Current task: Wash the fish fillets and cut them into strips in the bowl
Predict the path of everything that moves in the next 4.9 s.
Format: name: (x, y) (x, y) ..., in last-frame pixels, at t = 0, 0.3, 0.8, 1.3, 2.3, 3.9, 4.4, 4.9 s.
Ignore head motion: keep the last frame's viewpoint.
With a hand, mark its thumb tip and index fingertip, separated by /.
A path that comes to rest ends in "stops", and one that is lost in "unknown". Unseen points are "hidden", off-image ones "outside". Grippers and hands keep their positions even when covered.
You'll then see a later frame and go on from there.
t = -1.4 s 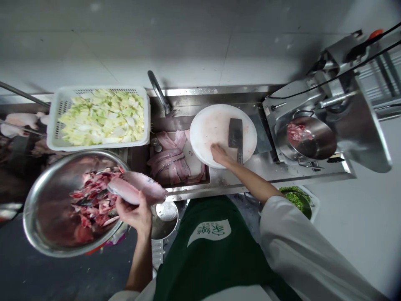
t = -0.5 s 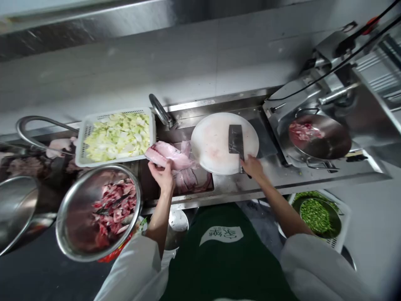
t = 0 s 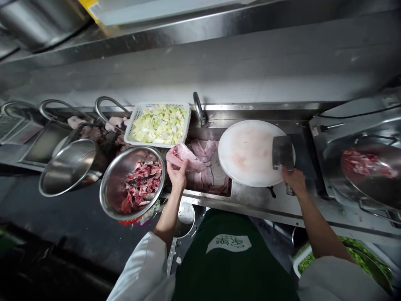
steel cleaver: (283, 154) (243, 157) (269, 152) (237, 144) (281, 145) (306, 195) (304, 177) (300, 170)
pink fish fillet: (185, 157) (179, 161) (233, 168) (233, 170) (211, 166) (248, 156) (253, 154) (268, 152)
left hand: (188, 159)/(175, 150) (179, 158)/(175, 157) (234, 159)/(231, 160) (230, 159)/(229, 163) (208, 163)/(205, 165) (258, 179)/(259, 174) (251, 161)/(259, 156) (270, 156)/(267, 148)
right hand: (282, 169)/(283, 173) (250, 170)/(252, 173) (270, 167)/(269, 169) (237, 156)/(237, 158) (284, 162)/(285, 164) (304, 210)/(306, 214) (308, 194)/(306, 197) (308, 190)/(304, 189)

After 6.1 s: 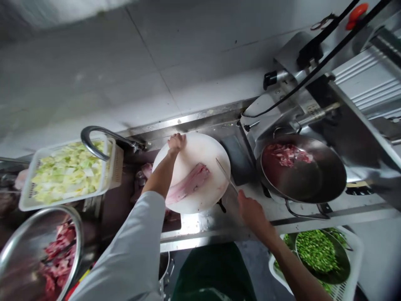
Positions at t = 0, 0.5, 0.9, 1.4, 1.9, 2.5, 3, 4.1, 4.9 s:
steel cleaver: (226, 174) (230, 181) (194, 180) (206, 190) (221, 204) (192, 200) (205, 214) (181, 201) (189, 204)
pink fish fillet: (189, 184) (189, 184) (186, 192) (189, 192) (186, 193) (184, 193) (184, 193) (184, 195) (188, 193)
left hand: (185, 136)/(181, 137) (189, 174)/(186, 165) (179, 196)/(182, 196) (198, 187)/(200, 190) (191, 188)/(194, 189) (186, 198)/(189, 201) (182, 198)/(183, 196) (173, 205)/(176, 206) (173, 208)/(171, 205)
right hand: (243, 202)/(239, 197) (244, 205)/(245, 205) (212, 202)/(211, 196) (215, 204)/(216, 198) (239, 229)/(241, 230) (202, 224)/(204, 222) (216, 238)/(218, 238) (193, 225)/(196, 219) (203, 225)/(207, 223)

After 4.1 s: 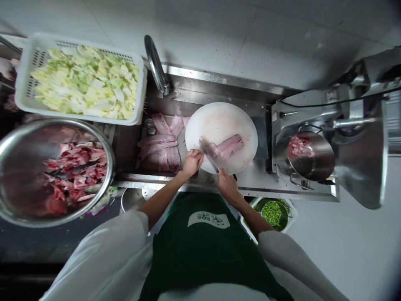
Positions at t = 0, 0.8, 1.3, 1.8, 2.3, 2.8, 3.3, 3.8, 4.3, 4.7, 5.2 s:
steel cleaver: (209, 156) (214, 160) (212, 156) (207, 150) (209, 165) (213, 168) (202, 168) (222, 152) (209, 154) (209, 152) (205, 148)
pink fish fillet: (219, 150) (224, 150) (219, 149) (221, 149) (220, 147) (221, 147) (220, 148) (200, 137) (201, 149) (200, 150) (199, 152)
left hand: (201, 157)/(202, 159) (201, 159)/(198, 157) (199, 155)/(200, 155) (204, 156)/(206, 156) (201, 157)/(202, 159) (200, 155)/(200, 158) (212, 150)/(214, 147) (201, 136)/(196, 135) (204, 151)/(205, 152) (203, 151)/(205, 152) (201, 153)/(202, 155)
right hand: (220, 176)/(219, 172) (226, 178)/(226, 178) (223, 178)/(224, 177) (216, 171)/(215, 170) (218, 184)/(218, 184) (221, 183)/(221, 183) (215, 185)/(215, 184) (226, 170)/(227, 170) (218, 176)/(219, 170) (217, 169)/(217, 168) (210, 164)/(209, 162)

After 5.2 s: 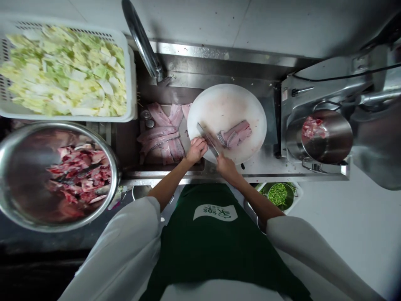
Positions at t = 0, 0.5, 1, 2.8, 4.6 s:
steel cleaver: (209, 140) (219, 154) (202, 139) (206, 154) (223, 141)
pink fish fillet: (202, 144) (201, 144) (199, 147) (235, 121) hidden
left hand: (205, 146)/(207, 146) (200, 146)/(200, 147) (201, 147)/(203, 149) (239, 123)/(235, 116) unknown
right hand: (216, 156)/(215, 154) (230, 174)/(230, 175) (214, 156)/(213, 153) (216, 168)/(214, 167) (231, 159)/(232, 158)

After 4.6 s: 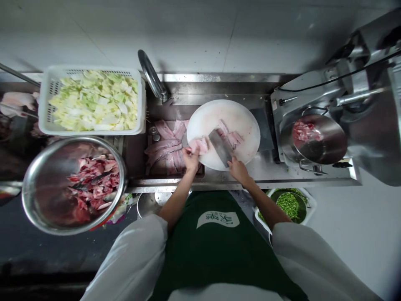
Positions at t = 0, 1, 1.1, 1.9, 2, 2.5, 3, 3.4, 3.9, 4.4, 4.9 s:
steel cleaver: (221, 148) (214, 149) (218, 153) (220, 160) (215, 155) (209, 155) (210, 151) (212, 152) (207, 152) (219, 160) (207, 157)
right hand: (229, 164)/(231, 164) (223, 161)/(224, 161) (228, 165)/(229, 166) (231, 172)/(232, 173) (227, 173)/(229, 173) (222, 170)/(223, 171) (222, 165)/(223, 165) (224, 164)/(226, 163) (221, 169)/(223, 170) (229, 171)/(230, 170) (219, 172)/(220, 172)

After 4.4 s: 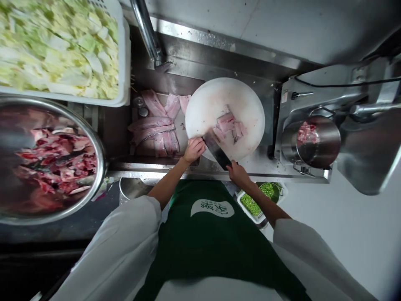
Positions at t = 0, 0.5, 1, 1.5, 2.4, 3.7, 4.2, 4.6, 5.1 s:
steel cleaver: (217, 150) (207, 146) (221, 149) (221, 149) (219, 162) (214, 133) (210, 125) (206, 119) (216, 126)
pink fish fillet: (201, 143) (199, 145) (200, 142) (232, 128) (222, 124) (208, 137) (207, 134) (206, 135) (204, 138)
left hand: (205, 145)/(205, 145) (201, 147)/(203, 147) (203, 146)/(203, 146) (194, 125)/(195, 125) (221, 116)/(216, 113) (209, 138)/(210, 140) (210, 138)/(210, 141) (210, 137)/(210, 140) (206, 139)/(206, 139)
right hand: (227, 163)/(227, 162) (218, 164)/(218, 163) (232, 162)/(232, 162) (235, 170)/(235, 169) (234, 179)/(233, 178) (225, 153)/(223, 147) unknown

